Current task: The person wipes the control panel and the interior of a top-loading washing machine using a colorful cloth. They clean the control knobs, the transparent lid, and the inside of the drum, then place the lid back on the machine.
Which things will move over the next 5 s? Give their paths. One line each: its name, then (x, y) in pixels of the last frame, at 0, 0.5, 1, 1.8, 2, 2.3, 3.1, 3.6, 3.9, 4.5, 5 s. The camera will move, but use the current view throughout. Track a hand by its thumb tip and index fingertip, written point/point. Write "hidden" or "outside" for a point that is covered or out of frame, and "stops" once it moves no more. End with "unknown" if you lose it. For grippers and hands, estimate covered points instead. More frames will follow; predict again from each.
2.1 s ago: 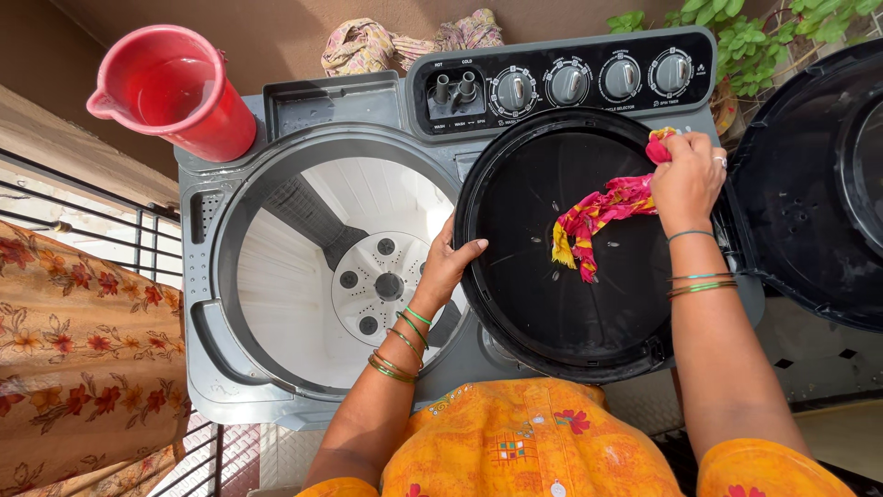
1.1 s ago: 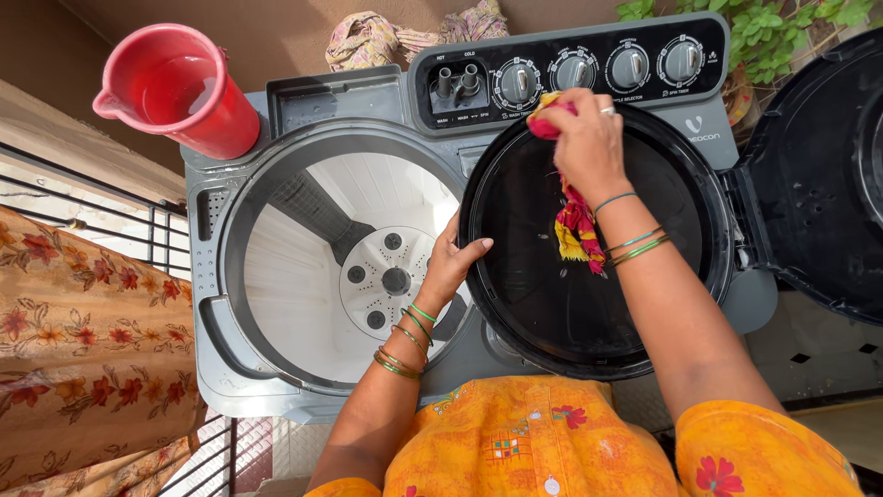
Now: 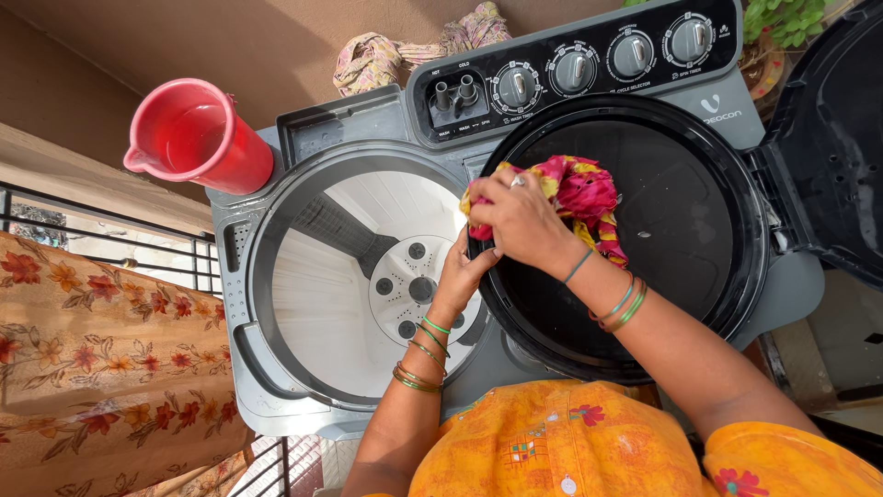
round black plastic lid: (621, 237) (612, 237) (625, 256) (625, 279) stops
pink and yellow cloth: (568, 193) (613, 194) (641, 217) (622, 210) (596, 209) (565, 193) (571, 200) (608, 224) (576, 209) (674, 202) (640, 224)
left hand: (499, 251)/(491, 217) (499, 249)/(490, 213) (488, 252)/(484, 250) (499, 239)/(487, 210) (512, 245)/(487, 207) (507, 247)/(488, 207) (505, 249)/(489, 209) (510, 250)/(493, 212) (475, 218)/(493, 224) (497, 249)/(491, 249) (511, 252)/(501, 224)
right hand: (489, 218)/(478, 221) (650, 130)/(642, 112) (696, 176)/(692, 145) (661, 154)/(648, 145) (561, 176)/(541, 165) (545, 188)/(521, 181) (523, 200)/(512, 197) (631, 159)/(631, 147) (515, 229)/(498, 229) (738, 165)/(743, 138) (678, 170)/(675, 147)

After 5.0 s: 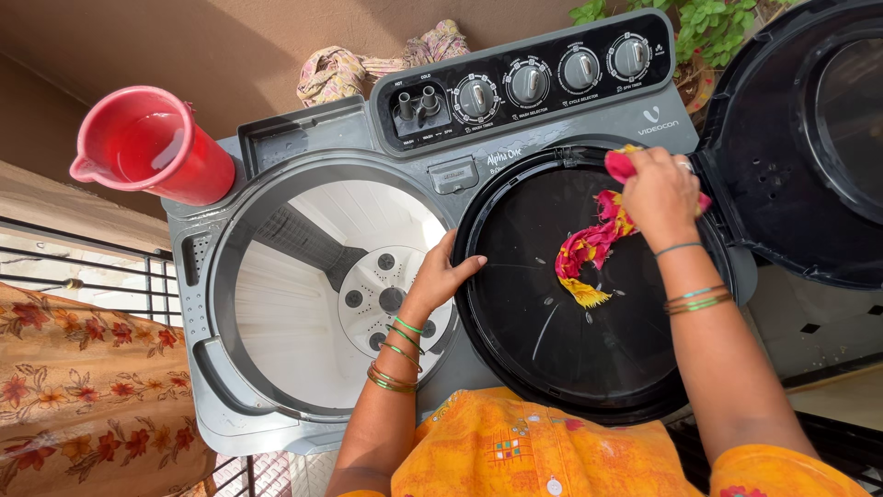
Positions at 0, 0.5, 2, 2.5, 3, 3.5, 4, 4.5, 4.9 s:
round black plastic lid: (592, 283) (597, 285) (586, 288) (583, 290) (556, 280) (557, 275) (551, 272) (558, 272) (560, 271)
pink and yellow cloth: (603, 231) (603, 224) (607, 228) (620, 241) (597, 226) (513, 207) (549, 197) (561, 277) (494, 232)
left hand: (482, 261)/(470, 233) (484, 269)/(458, 232) (482, 271)/(454, 233) (477, 274)/(449, 248) (456, 294)/(423, 269) (443, 258)/(422, 224) (445, 272)/(426, 226) (451, 275)/(429, 229) (449, 276)/(433, 230)
right hand: (635, 179)/(631, 157) (599, 170)/(580, 154) (593, 158)/(592, 144) (680, 217)/(680, 198) (593, 249)/(602, 208) (469, 240)/(469, 205) (553, 201)/(541, 168) (544, 304)/(540, 261) (500, 251)/(469, 224)

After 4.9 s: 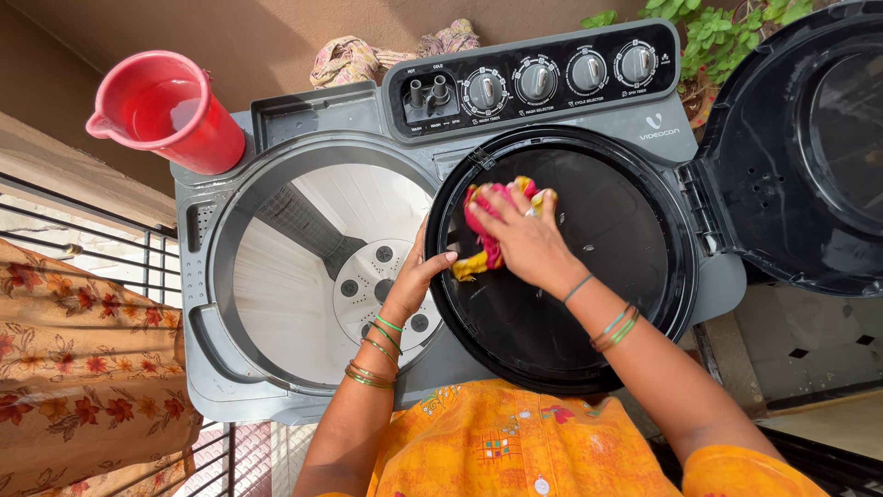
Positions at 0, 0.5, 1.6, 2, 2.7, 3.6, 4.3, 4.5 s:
pink and yellow cloth: (499, 217) (583, 255) (564, 265) (532, 127) (666, 236) (622, 170) (623, 188) (547, 182)
right hand: (503, 236)/(475, 207) (580, 283)/(578, 246) (566, 289)/(554, 259) (542, 144)/(531, 119) (669, 221)/(679, 220) (626, 153)/(610, 144) (603, 218)/(617, 184) (515, 213)/(522, 180)

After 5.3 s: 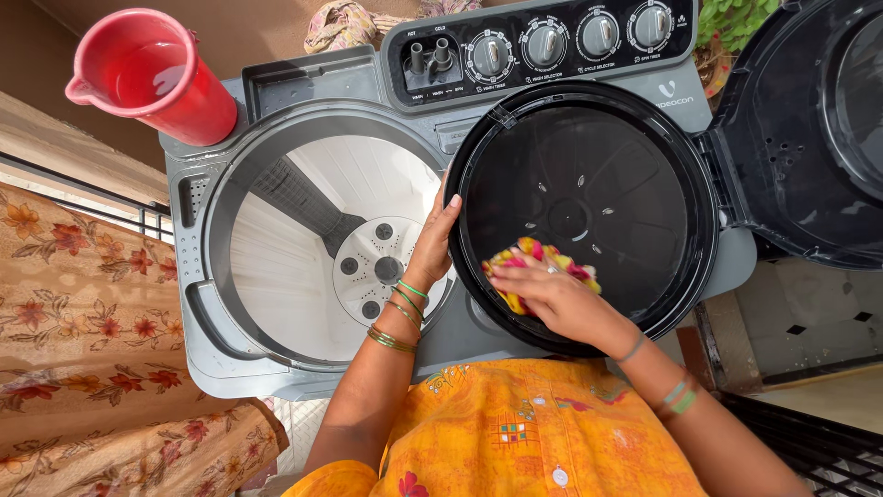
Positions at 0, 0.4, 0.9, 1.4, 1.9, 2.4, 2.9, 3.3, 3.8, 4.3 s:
pink and yellow cloth: (538, 268) (589, 146) (613, 196) (623, 194) (620, 191) (623, 190) (625, 197) (621, 197) (624, 194) (629, 176)
right hand: (523, 298)/(495, 281) (588, 167)/(579, 132) (607, 210)/(588, 190) (606, 202)/(589, 189) (584, 192)/(594, 182) (585, 200)/(585, 181) (589, 187)/(593, 180) (586, 189)/(589, 173) (585, 191)/(586, 189) (596, 191)/(584, 188)

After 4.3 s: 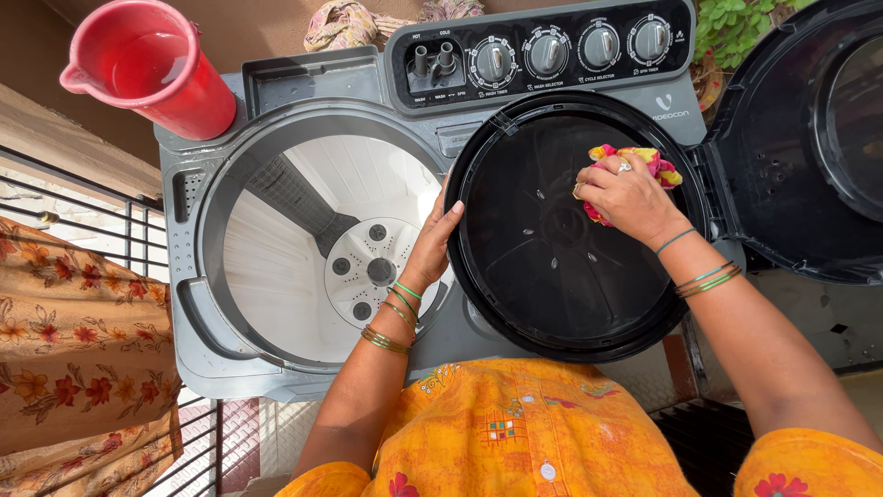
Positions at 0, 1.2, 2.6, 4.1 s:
pink and yellow cloth: (626, 181) (584, 209) (581, 206) (568, 237)
right hand: (594, 195)/(581, 192) (546, 195)/(549, 196) (542, 194)/(543, 195) (531, 230)/(536, 230)

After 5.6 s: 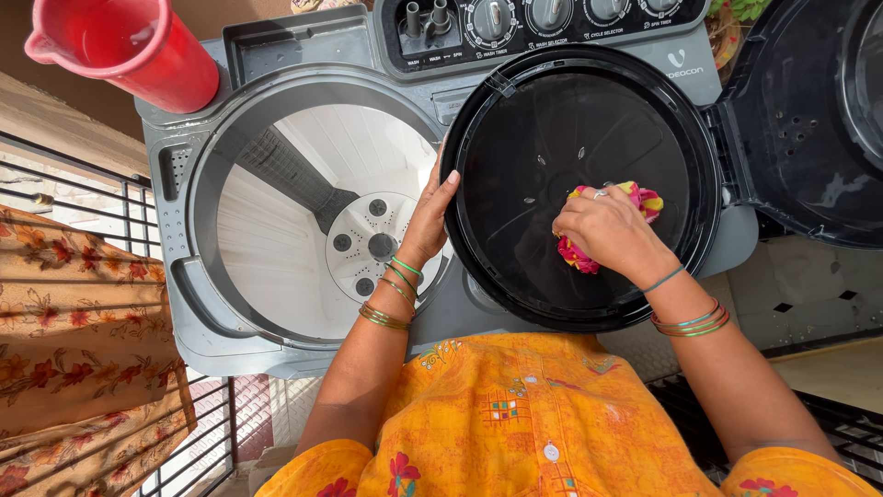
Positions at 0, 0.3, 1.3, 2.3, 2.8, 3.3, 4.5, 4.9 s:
pink and yellow cloth: (603, 222) (602, 217) (644, 226) (602, 229) (538, 101) (629, 265) (492, 228) (522, 92)
left hand: (454, 174)/(449, 141) (454, 174)/(449, 141) (455, 170)/(451, 138) (454, 171)/(448, 139) (451, 166)/(452, 137) (458, 170)/(454, 137) (420, 169)/(449, 140) (467, 184)/(453, 141)
right hand: (562, 234)/(563, 236) (560, 234)/(563, 235) (606, 220)/(608, 219) (580, 263)/(581, 221) (538, 130)/(517, 101) (621, 290)/(611, 264) (485, 258)/(472, 263) (495, 97)/(490, 101)

